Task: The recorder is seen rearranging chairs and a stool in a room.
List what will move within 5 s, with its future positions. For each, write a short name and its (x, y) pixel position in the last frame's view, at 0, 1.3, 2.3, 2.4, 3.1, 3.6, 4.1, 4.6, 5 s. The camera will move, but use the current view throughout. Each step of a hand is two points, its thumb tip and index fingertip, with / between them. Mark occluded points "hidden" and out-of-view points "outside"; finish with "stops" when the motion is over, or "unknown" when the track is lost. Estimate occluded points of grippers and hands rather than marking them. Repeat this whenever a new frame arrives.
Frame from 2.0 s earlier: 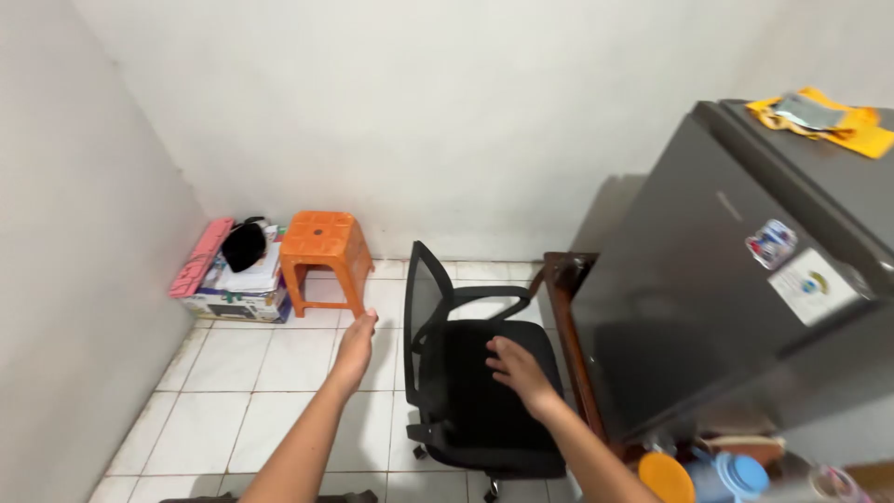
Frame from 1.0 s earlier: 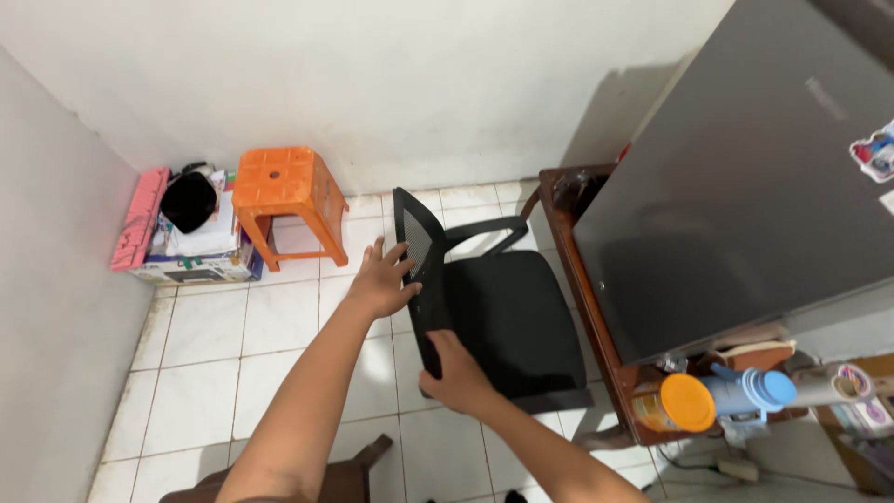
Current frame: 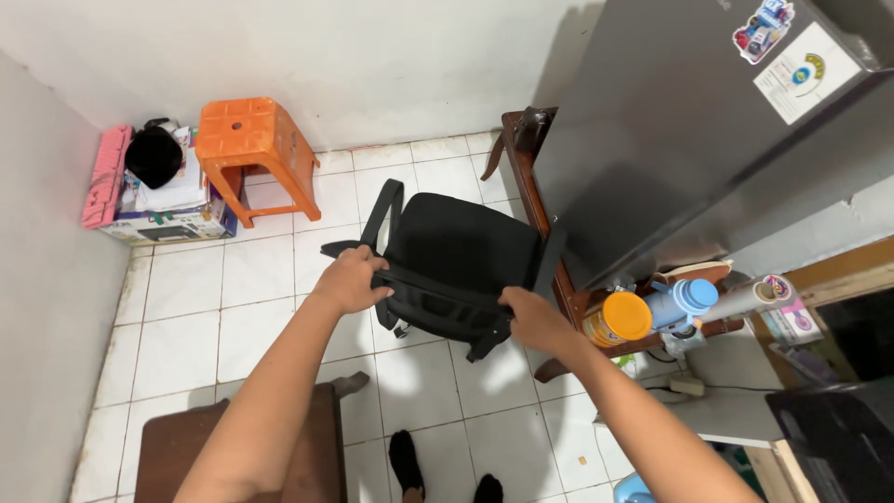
black office chair: (454, 265) (481, 256) (447, 207) (432, 200) (406, 199) (382, 218) (357, 236) (315, 250) (277, 247)
left hand: (388, 296)/(385, 269) (465, 306)/(435, 291) (440, 247)/(411, 248) (430, 238)/(399, 240) (413, 236)/(382, 248) (389, 254)/(357, 271) (358, 263)/(334, 293) (326, 261)/(304, 300) (297, 249)/(272, 292)
right hand: (516, 317)/(504, 303) (549, 284)/(555, 263) (508, 227)/(518, 205) (499, 216)/(508, 195) (471, 202)/(477, 187) (447, 210)/(448, 191) (417, 221)/(419, 198) (383, 212)/(385, 196) (350, 201)/(348, 183)

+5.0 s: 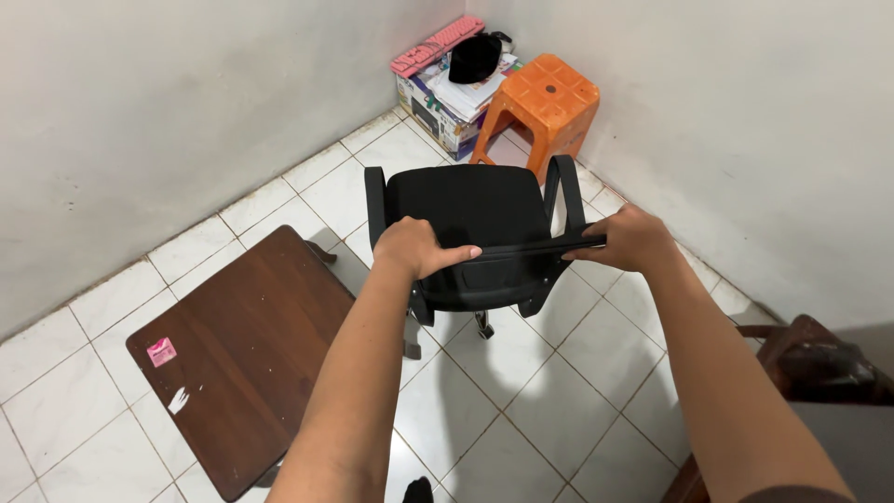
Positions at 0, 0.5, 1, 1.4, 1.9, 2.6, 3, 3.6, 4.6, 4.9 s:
black office chair: (468, 233) (462, 205) (457, 180) (436, 144) (396, 95) (399, 59) (394, 42) (423, 38) (503, 99) (516, 111)
left hand: (479, 258)/(424, 261) (465, 227)/(417, 239) (461, 201)/(411, 226) (441, 159)/(394, 188) (406, 111)/(361, 143) (410, 70)/(377, 114) (405, 50)/(374, 91) (431, 68)/(394, 101) (528, 120)/(490, 169) (548, 122)/(513, 175)
right hand: (568, 263)/(584, 245) (551, 232)/(572, 221) (542, 196)/(558, 174) (517, 150)/(532, 134) (477, 94)/(491, 77) (468, 50)/(475, 34) (459, 27)/(463, 16) (479, 21)/(476, 17) (553, 66)/(537, 58) (565, 68)/(542, 56)

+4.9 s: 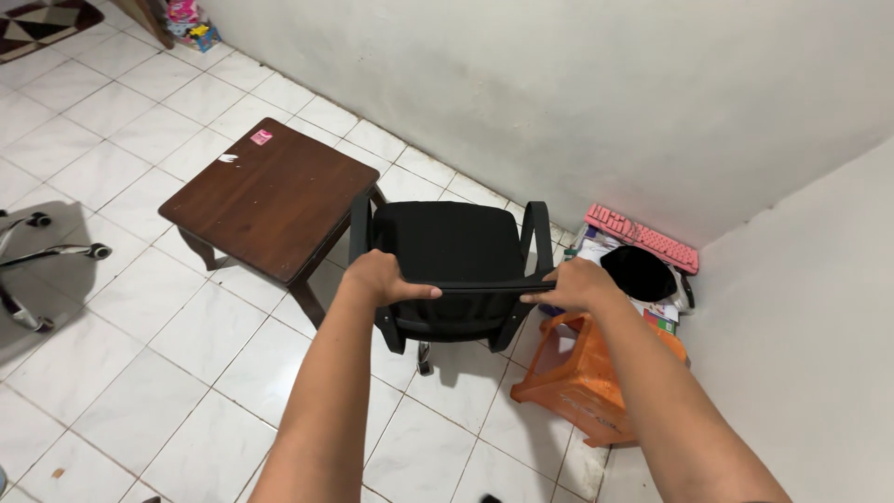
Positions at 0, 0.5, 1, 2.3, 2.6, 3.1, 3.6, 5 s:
black office chair: (447, 268) (448, 271) (445, 268) (447, 263) (449, 263) (442, 271) (436, 274) (427, 282)
left hand: (438, 300)/(386, 293) (466, 305)/(409, 309) (486, 297)/(437, 304) (553, 274)/(498, 300) (542, 278)/(482, 297) (544, 284)/(486, 312) (547, 280)/(502, 327) (451, 237)/(434, 273)
right hand: (524, 304)/(547, 284) (550, 297)/(563, 274) (562, 278)/(566, 254) (598, 231)/(589, 209) (597, 234)/(585, 212) (592, 235)/(578, 210) (586, 227)/(572, 206) (544, 186)/(514, 170)

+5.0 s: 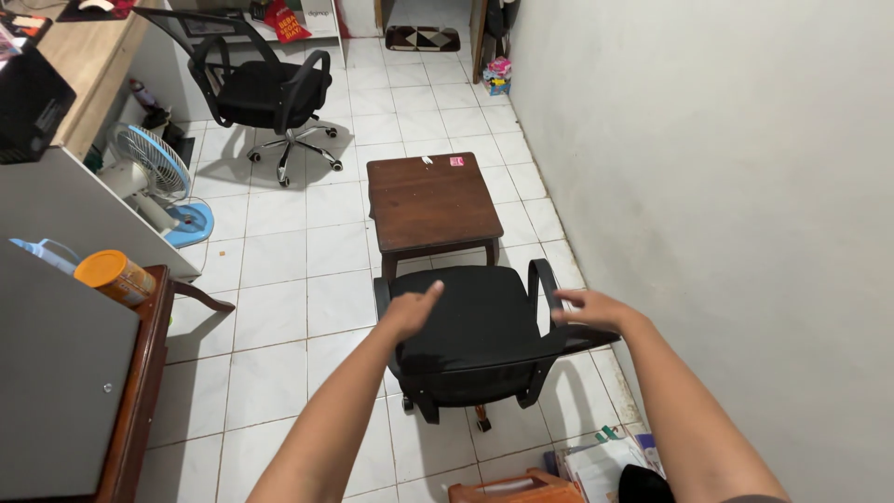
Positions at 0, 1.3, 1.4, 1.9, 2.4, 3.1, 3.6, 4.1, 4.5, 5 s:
orange plastic stool: (524, 492) (524, 492) (524, 492) (524, 492) (524, 492) outside outside outside outside outside
left hand: (443, 285)/(428, 305) (583, 220)/(584, 242) (614, 253)/(615, 274) (642, 429)/(627, 438) (556, 470)/(540, 475) (530, 491)/(520, 493) (529, 495)/(515, 494) (564, 492)/(539, 490) (643, 485)/(609, 491) (816, 436)/(745, 438)
right hand: (553, 317)/(554, 292) (715, 395)/(699, 392) (748, 460)/(730, 452) outside outside outside outside outside outside outside

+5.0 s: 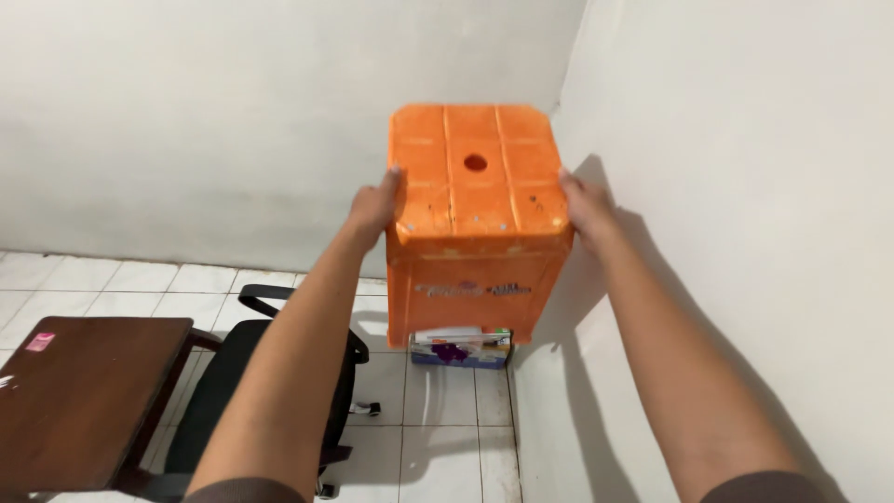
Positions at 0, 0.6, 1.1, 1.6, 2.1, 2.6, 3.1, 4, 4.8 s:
orange plastic stool: (475, 210) (324, 71) outside outside outside outside outside outside outside
left hand: (396, 168)/(396, 206) (129, 5)/(182, 77) outside unknown
right hand: (562, 170)/(554, 179) outside/(435, 19) outside outside outside outside outside outside outside

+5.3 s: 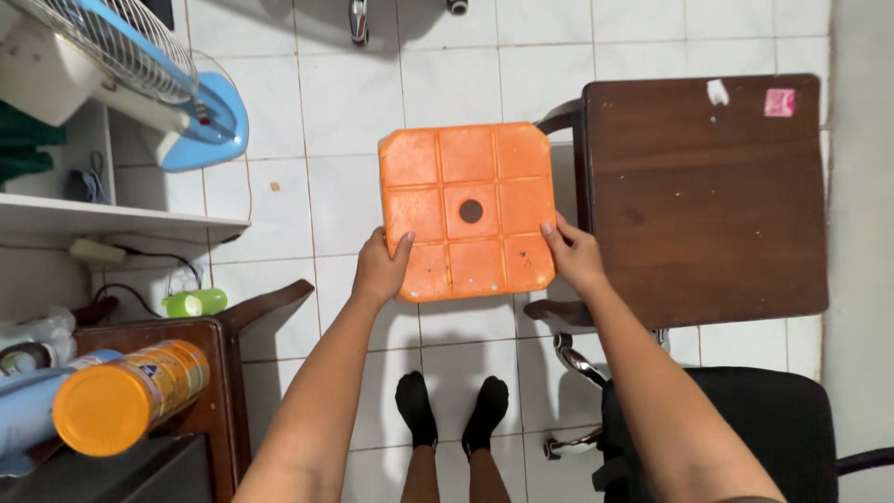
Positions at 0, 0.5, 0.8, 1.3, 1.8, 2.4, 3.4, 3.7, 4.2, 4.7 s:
orange plastic stool: (468, 212) (472, 208) (472, 212) (471, 219) (471, 218) (466, 187) stops
left hand: (411, 233)/(391, 231) (419, 227)/(400, 226) (420, 230)/(404, 229) (419, 235)/(407, 232) (419, 236)/(406, 232) (365, 112)/(342, 115) unknown
right hand: (544, 224)/(550, 212) (542, 217)/(545, 204) (541, 222)/(544, 207) (536, 229)/(539, 215) (537, 227)/(540, 212) (639, 101)/(640, 85) unknown

